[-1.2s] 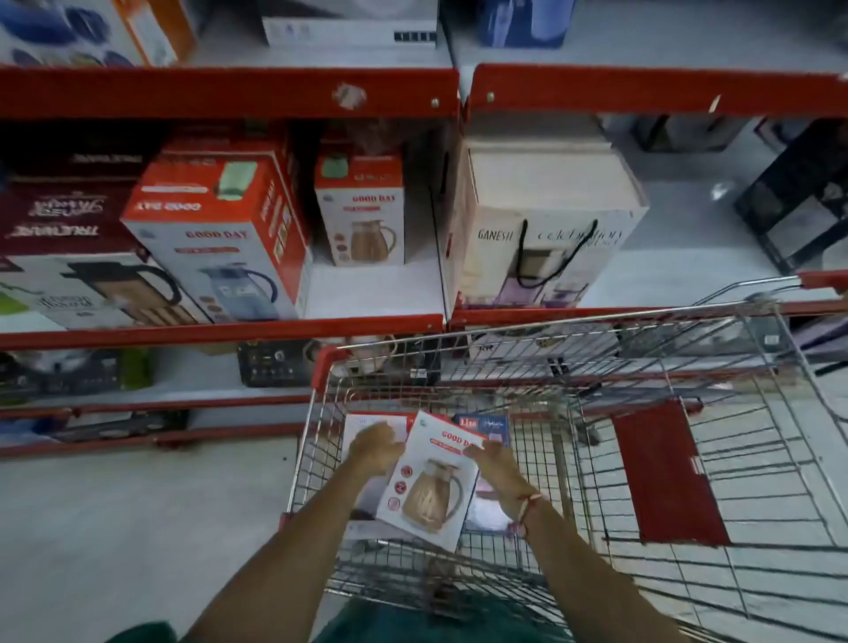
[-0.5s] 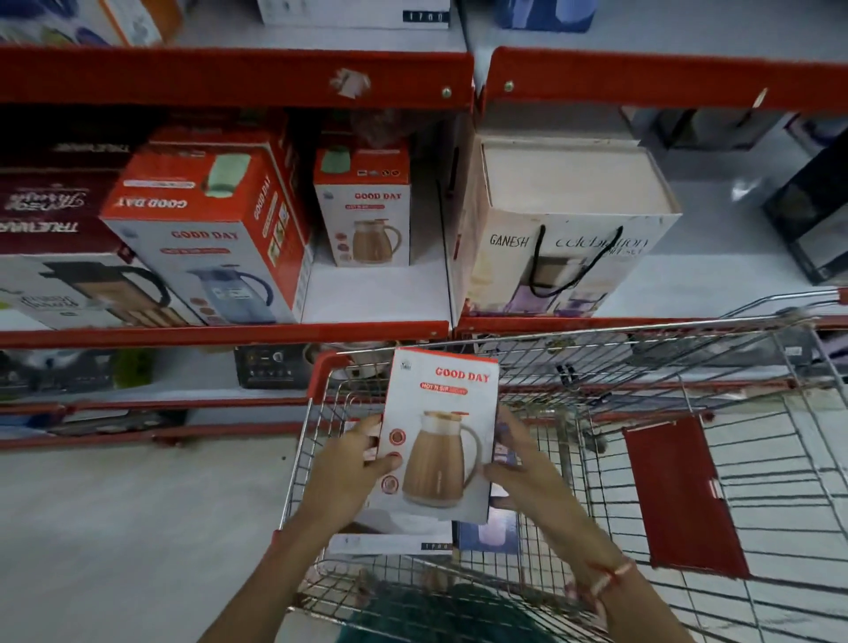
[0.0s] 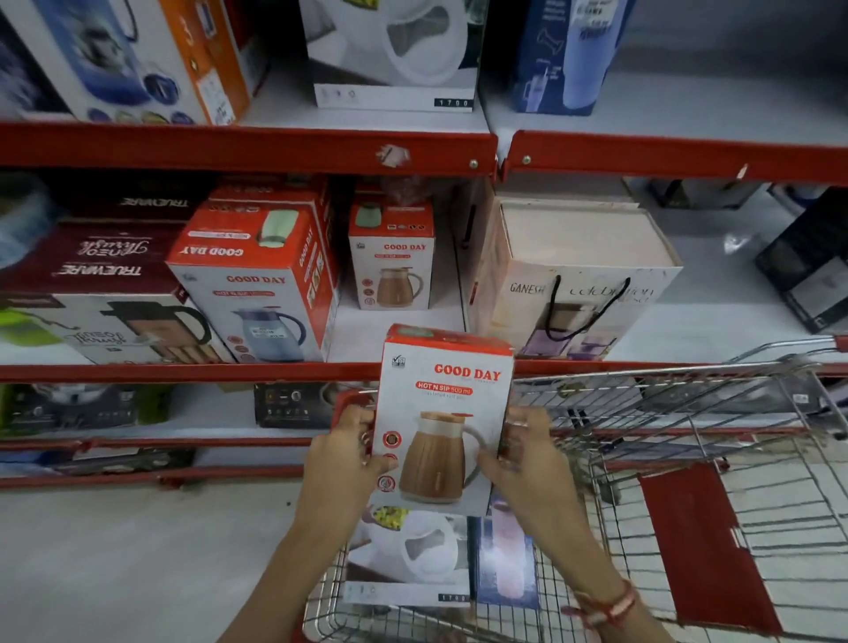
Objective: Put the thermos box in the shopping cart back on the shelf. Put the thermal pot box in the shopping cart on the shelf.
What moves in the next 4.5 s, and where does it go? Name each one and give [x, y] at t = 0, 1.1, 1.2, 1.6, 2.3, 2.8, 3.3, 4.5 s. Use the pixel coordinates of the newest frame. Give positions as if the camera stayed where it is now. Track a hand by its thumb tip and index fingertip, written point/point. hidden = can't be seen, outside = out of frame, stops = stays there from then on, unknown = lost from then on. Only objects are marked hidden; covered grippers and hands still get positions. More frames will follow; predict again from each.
small red and white Good Day thermos box: [440, 420] [392, 297] stops
Rishabh insulated casserole box: [408, 557] [408, 557] [403, 503] [409, 521] [436, 497] [440, 373] outside outside
left hand: [390, 458]/[377, 425] [370, 416]/[364, 405] [374, 463]/[368, 449] [383, 534]/[360, 517] [374, 523]/[355, 499] [357, 422]/[332, 390] [328, 67]/outside [419, 245]/[412, 218]
right hand: [478, 447]/[499, 414] [446, 419]/[454, 414] [448, 473]/[455, 466] [445, 527]/[458, 530] [517, 515]/[529, 508] [533, 421]/[555, 407] [570, 79]/outside [520, 235]/[517, 222]

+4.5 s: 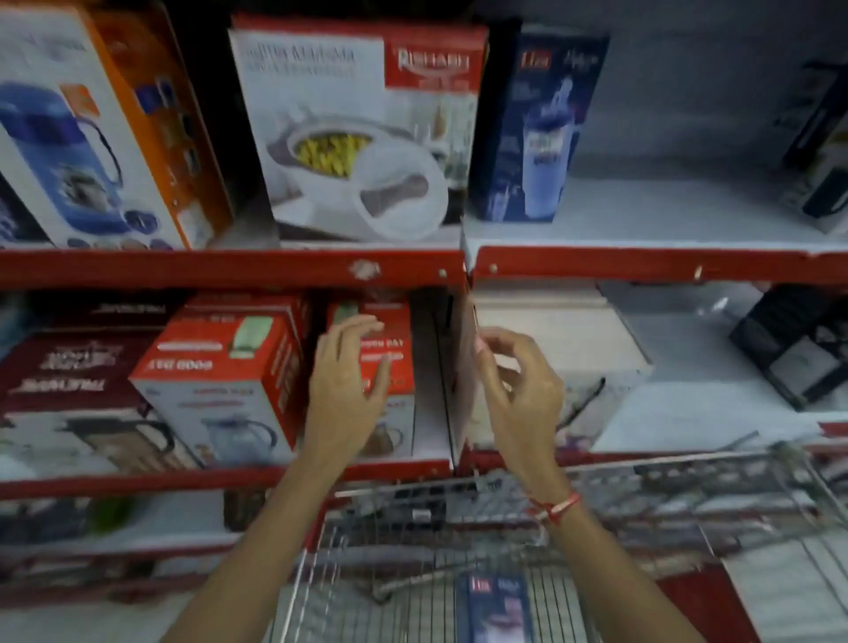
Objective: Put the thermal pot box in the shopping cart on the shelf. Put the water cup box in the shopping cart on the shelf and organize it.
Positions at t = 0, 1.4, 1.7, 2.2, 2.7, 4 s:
blue Liza box with pink tumbler picture: [496, 609] [468, 634] [466, 619] [563, 372] [619, 88] [576, 131]
left hand: [385, 353]/[378, 325] outside/[426, 612] outside/[428, 607] [515, 449]/[487, 370] [561, 172]/[527, 107] [292, 132]/[219, 106]
right hand: [485, 344]/[481, 331] outside/[516, 593] outside/[519, 573] [614, 427]/[644, 363] [653, 140]/[699, 63] [436, 204]/[476, 145]

